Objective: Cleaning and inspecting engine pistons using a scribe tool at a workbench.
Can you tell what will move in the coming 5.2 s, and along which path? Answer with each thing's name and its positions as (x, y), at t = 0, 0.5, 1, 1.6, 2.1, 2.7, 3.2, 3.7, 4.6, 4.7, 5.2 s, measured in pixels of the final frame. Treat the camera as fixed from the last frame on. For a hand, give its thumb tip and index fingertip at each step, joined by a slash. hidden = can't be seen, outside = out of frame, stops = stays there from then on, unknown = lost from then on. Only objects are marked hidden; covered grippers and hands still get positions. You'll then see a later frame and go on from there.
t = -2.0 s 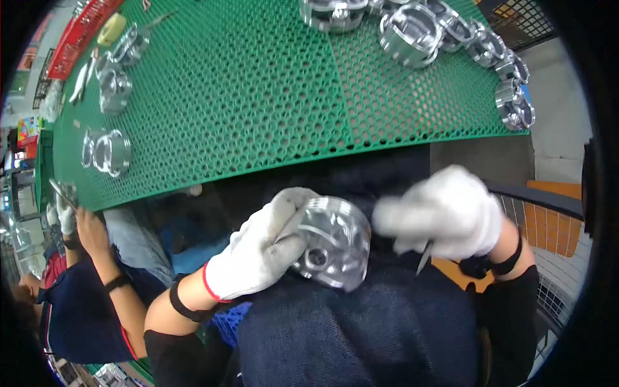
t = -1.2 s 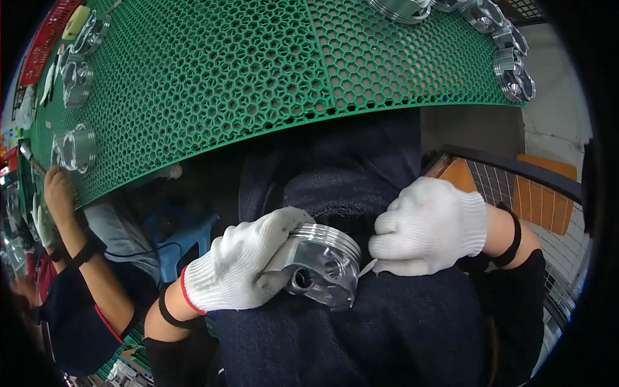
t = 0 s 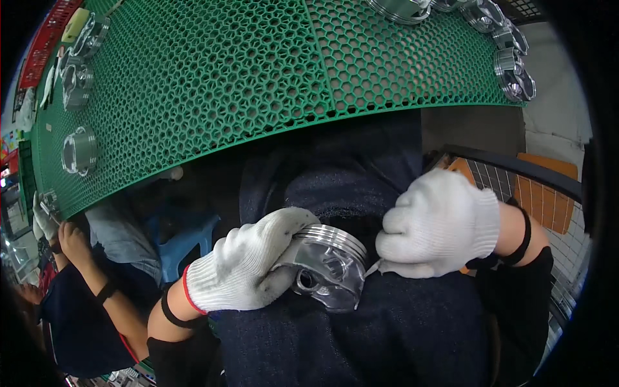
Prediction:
shiny metal piston: (327, 266) (197, 153) (94, 124) (89, 119) stops
shiny metal piston: (515, 75) (515, 75) (515, 71) (366, 143) (338, 260) (319, 226) (326, 257) (320, 262) (96, 175) (99, 168) (99, 168)
shiny metal piston: (400, 6) (400, 6) (400, 6) (400, 6) (400, 6) (400, 6) (400, 6) (400, 6) (400, 6) (400, 6) (324, 226)
small metal scribe tool: (373, 268) hidden hidden (401, 221) (357, 219) (382, 202) (383, 205) (368, 260) (383, 266) (385, 267) (397, 271)
left hand: (280, 268)/(308, 221) (167, 161)/(159, 126) (84, 145)/(73, 135) (327, 169)/(327, 122) (305, 250)/(325, 214) (299, 248)/(294, 172) (287, 254)/(303, 213) (279, 262)/(296, 222) (95, 190)/(88, 179) (101, 194)/(85, 190) (296, 234)/(302, 183)
right hand: (386, 263)/(406, 239) (412, 206)/(405, 201) (497, 98)/(502, 73) (413, 186)/(394, 159) (376, 217)/(391, 196) (366, 249)/(339, 183) (403, 206)/(405, 188) (381, 255)/(400, 230) (415, 130)/(408, 106) (413, 55)/(408, 18) (396, 232)/(359, 221)

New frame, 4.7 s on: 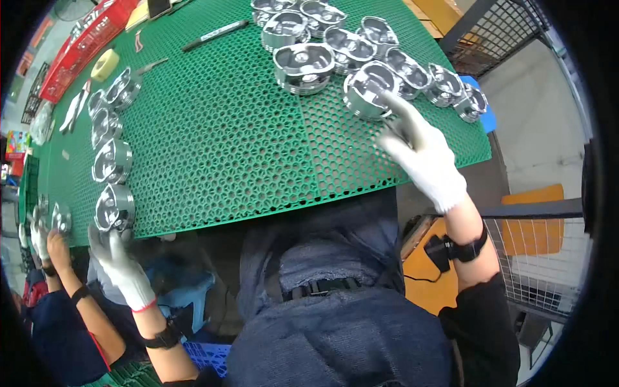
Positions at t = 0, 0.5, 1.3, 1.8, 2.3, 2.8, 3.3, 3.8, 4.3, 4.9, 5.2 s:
shiny metal piston: (371, 91) (309, 283) (314, 314) (311, 278) (317, 313) (305, 313) (254, 290) (105, 213) (105, 203) stops
shiny metal piston: (470, 103) (470, 103) (470, 103) (470, 103) (470, 103) (470, 103) (470, 103) (470, 103) (470, 105) (313, 273) (313, 313)
small metal scribe tool: (358, 308) (366, 309) (352, 309) (319, 274) (328, 286) (349, 318) (345, 266) hidden hidden (360, 310) (354, 266)
left hand: (113, 229)/(96, 221) (286, 285)/(292, 246) (274, 315)/(298, 279) (300, 282)/(289, 229) (285, 312)/(302, 277) (284, 318)/(283, 280) (257, 291)/(229, 253) (100, 216)/(94, 204) (129, 222)/(105, 200) (296, 274)/(299, 232) (280, 308)/(301, 275)
right hand: (381, 143)/(379, 110) (365, 281)/(334, 271) (362, 308)/(376, 292) (337, 294)/(303, 239) (350, 282)/(364, 266) (360, 312)/(372, 297) (349, 271)/(347, 267) (379, 215)/(372, 200) (465, 117)/(467, 107) (372, 272)/(345, 274) (367, 258)/(364, 241)

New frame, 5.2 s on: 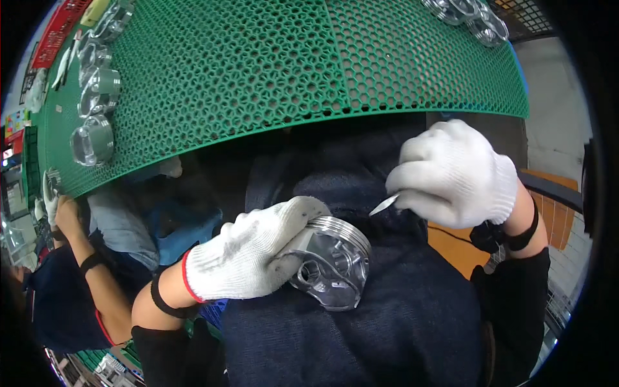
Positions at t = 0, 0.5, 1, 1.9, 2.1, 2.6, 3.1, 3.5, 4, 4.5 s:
shiny metal piston: (329, 261) (328, 265) (263, 208) (177, 100) (165, 101) stops
black and white marker pen: outside outside outside outside outside outside (246, 164) (214, 67) (295, 154) (284, 169)
small metal scribe tool: (384, 205) (367, 256) (385, 166) hidden hidden hidden hidden hidden hidden hidden
left hand: (289, 253)/(316, 211) (283, 263)/(307, 222) (225, 215)/(248, 163) (204, 127)/(149, 74) (202, 143)/(142, 74) (125, 159)/(109, 103) (231, 194)/(212, 183) (237, 211)/(221, 192) (248, 199)/(233, 179) (264, 214)/(250, 177)
right hand: (400, 197)/(399, 174) (383, 250)/(398, 231) (389, 175)/(387, 163) outside outside outside (303, 185)/(251, 136) (318, 91)/(228, 44) (364, 171)/(327, 124) (370, 163)/(320, 149)

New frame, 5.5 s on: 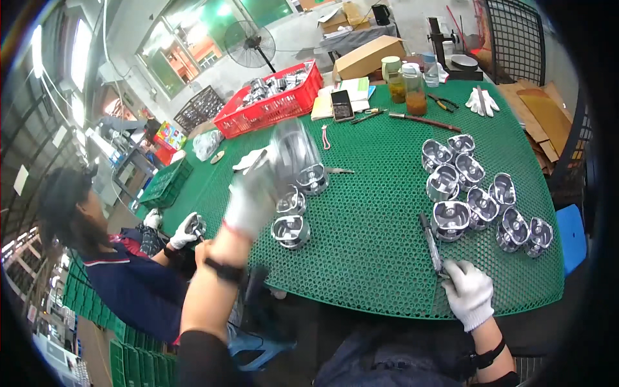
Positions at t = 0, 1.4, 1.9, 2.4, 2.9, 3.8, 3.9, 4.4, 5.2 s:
shiny metal piston: (451, 220) (365, 317) (387, 383) (376, 377) (389, 365) (388, 381) (350, 341) (282, 238) (282, 238)
shiny metal piston: (538, 237) (538, 237) (538, 237) (538, 237) (538, 237) (538, 237) (538, 237) (543, 257) outside
black and white marker pen: (432, 247) (430, 232) stops
small metal scribe tool: hidden (426, 270) (405, 363) (402, 384) (406, 386) outside outside (414, 384) (413, 374)
left hand: (284, 185)/(289, 159) (357, 320)/(360, 297) (373, 373)/(397, 357) (353, 371)/(378, 353) (372, 361)/(393, 336) (367, 380)/(390, 358) (341, 337)/(346, 316) (287, 269)/(277, 243) (379, 384)/(408, 365)
right hand: (447, 285)/(449, 266) (429, 283)/(434, 271) (419, 362)/(433, 354) (411, 386)/(428, 379) (426, 351)/(420, 338) outside/(429, 386) (461, 357)/(459, 349) (544, 277)/(549, 271) (427, 374)/(445, 364)

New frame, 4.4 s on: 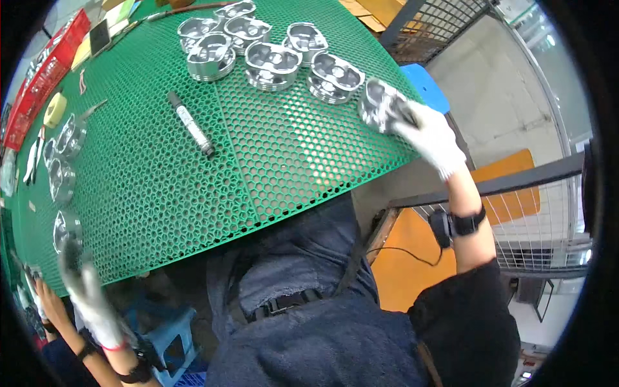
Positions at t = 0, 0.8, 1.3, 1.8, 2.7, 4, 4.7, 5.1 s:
shiny metal piston: (384, 105) (278, 328) (270, 325) (258, 315) (270, 331) (109, 232) (86, 212) (86, 212)
shiny metal piston: (335, 77) (335, 77) (335, 77) (335, 77) (335, 77) (335, 77) (261, 234) (281, 326)
small metal scribe tool: (289, 311) (272, 305) (310, 318) (293, 275) (320, 310) (309, 232) (296, 286) (284, 291)
left hand: (84, 259)/(66, 238) (248, 330)/(261, 294) (240, 333)/(250, 297) (238, 321)/(237, 283) (244, 342)/(249, 303) (102, 233)/(105, 218) (233, 257)/(238, 218) (247, 325)/(253, 291)
right hand: (396, 126)/(402, 118) (290, 296)/(303, 277) (317, 315)/(328, 297) (298, 282)/(286, 274) (326, 311)/(339, 293) (321, 236)/(304, 238) (306, 254)/(286, 249) (301, 284)/(308, 266)

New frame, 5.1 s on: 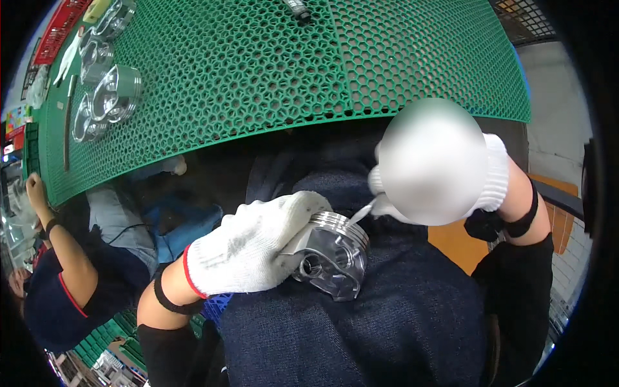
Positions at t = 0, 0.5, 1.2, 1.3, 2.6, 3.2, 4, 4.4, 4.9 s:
shiny metal piston: (331, 254) (322, 249) (327, 256) (327, 257) (103, 166) (81, 129) stops
shiny metal piston: outside outside outside outside outside outside (342, 263) (336, 267) (320, 217)
small metal scribe tool: (362, 213) (369, 254) (365, 218) (356, 218) (386, 196) (379, 204) (366, 218) (379, 256) (368, 200)
left hand: (298, 247)/(318, 204) (285, 250)/(304, 209) (286, 249)/(311, 206) (286, 249)/(312, 207) (98, 164)/(97, 150) (139, 119)/(122, 88) (300, 257)/(331, 210) (300, 261)/(322, 222) (308, 247)/(305, 165)
right hand: (384, 208)/(400, 188) (384, 251)/(404, 230) (388, 209)/(398, 192) (380, 211)/(395, 192) (390, 204)/(385, 197) outside (391, 209)/(405, 189) (394, 254)/(417, 230) (368, 252)/(336, 171)

